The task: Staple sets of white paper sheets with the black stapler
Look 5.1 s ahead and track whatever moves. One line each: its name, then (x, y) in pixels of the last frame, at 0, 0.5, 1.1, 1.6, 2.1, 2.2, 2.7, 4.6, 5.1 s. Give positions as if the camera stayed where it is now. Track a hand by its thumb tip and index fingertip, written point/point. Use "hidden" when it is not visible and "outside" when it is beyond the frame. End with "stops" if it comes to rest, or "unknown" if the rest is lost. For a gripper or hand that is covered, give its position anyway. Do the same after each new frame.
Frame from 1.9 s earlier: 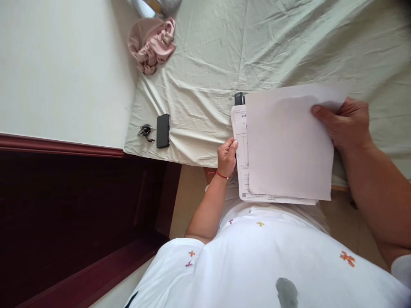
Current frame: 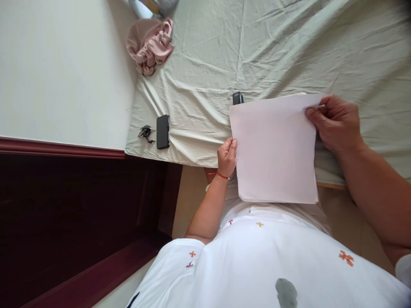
stack of white paper sheets: (275, 150) (276, 150) (276, 150) (275, 151) (275, 151) (274, 150) (277, 131) (274, 88) (263, 93)
left hand: (236, 140)/(240, 144) (236, 139)/(240, 143) (235, 139)/(239, 145) (235, 139)/(239, 146) (235, 139)/(240, 145) (236, 139)/(237, 149) (233, 131)/(231, 146) (248, 106)/(248, 119) (242, 125)/(247, 123)
right hand: (303, 112)/(310, 112) (304, 111)/(313, 113) (302, 112)/(310, 113) (302, 113)/(309, 112) (300, 113)/(308, 115) (299, 113)/(304, 112) (308, 105)/(309, 95) unknown

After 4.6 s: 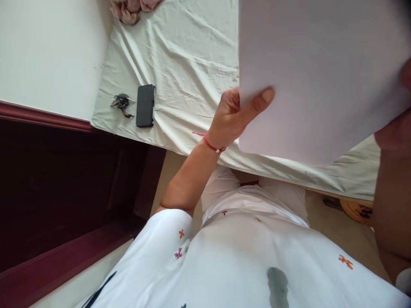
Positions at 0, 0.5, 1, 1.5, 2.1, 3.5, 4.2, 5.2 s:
stack of white paper sheets: (318, 73) (289, 79) (295, 147) (297, 152) (294, 155) (302, 156) (300, 153) (296, 154)
left hand: (275, 92)/(266, 109) (255, 115)/(256, 114) unknown

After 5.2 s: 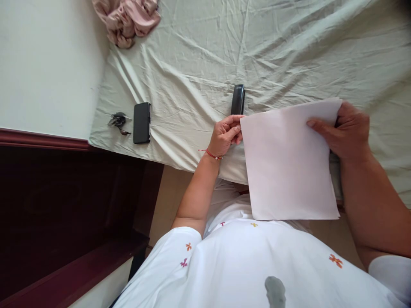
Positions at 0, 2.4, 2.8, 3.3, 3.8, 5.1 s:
stack of white paper sheets: (290, 163) (290, 145) (289, 136) (288, 130) (285, 130) (284, 137)
left hand: (246, 125)/(246, 120) (239, 112)/(238, 117) (243, 112)/(241, 121) (250, 133)/(245, 140) (248, 141)/(237, 149) (256, 190)/(258, 176)
right hand: (306, 123)/(317, 118) (318, 129)/(319, 130) (314, 122)/(312, 121) (319, 111)/(312, 118) (312, 116)/(302, 120) (307, 117)/(301, 123)

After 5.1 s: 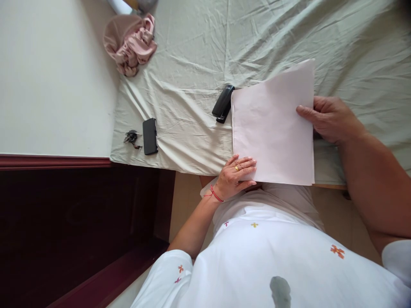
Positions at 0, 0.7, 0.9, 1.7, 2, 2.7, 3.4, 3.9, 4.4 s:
stack of white paper sheets: (274, 129) (274, 124) (273, 120) (255, 117) (240, 123) (233, 126) (240, 135) (268, 145) (271, 154)
left hand: (256, 184)/(256, 170) (242, 169)/(241, 156) (216, 145)/(220, 139) (232, 139)/(232, 134) (223, 143)/(220, 139) (212, 149)/(210, 144) (218, 147)/(218, 143) (243, 158)/(244, 154) (226, 131)/(230, 137)
right hand: (291, 107)/(288, 114) (298, 104)/(292, 107) (300, 105)/(295, 105) (287, 110)/(273, 113) (285, 115)/(273, 125) (286, 156)/(271, 153) (286, 150)/(275, 154) (291, 116)/(287, 124) (284, 120)/(278, 126)

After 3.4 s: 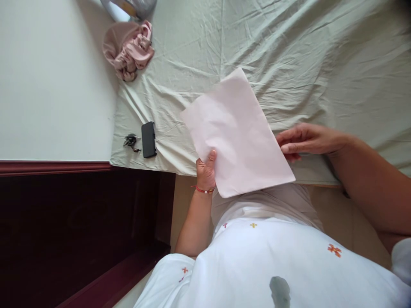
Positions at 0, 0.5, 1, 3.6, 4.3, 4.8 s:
stack of white paper sheets: (236, 137) (263, 146) (267, 155) (256, 153) (266, 155) (268, 155)
black stapler: (214, 109) (214, 109) (214, 109) (224, 100) stops
left hand: (214, 149)/(215, 145) (239, 159)/(241, 156) (222, 133)/(227, 139) (211, 115)/(215, 115) (223, 107)/(217, 101) (224, 109)/(219, 103)
right hand: (281, 151)/(270, 155) (285, 117)/(282, 124) (278, 121)/(273, 127) (272, 125)/(279, 130) (285, 125)/(290, 127) (287, 125)/(292, 128)

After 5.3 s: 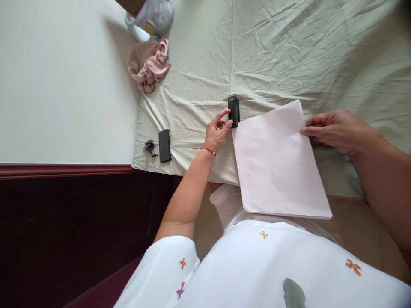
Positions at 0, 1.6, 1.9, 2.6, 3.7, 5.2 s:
left hand: (234, 120)/(230, 111) (225, 153)/(228, 156) (225, 153)/(230, 152) stops

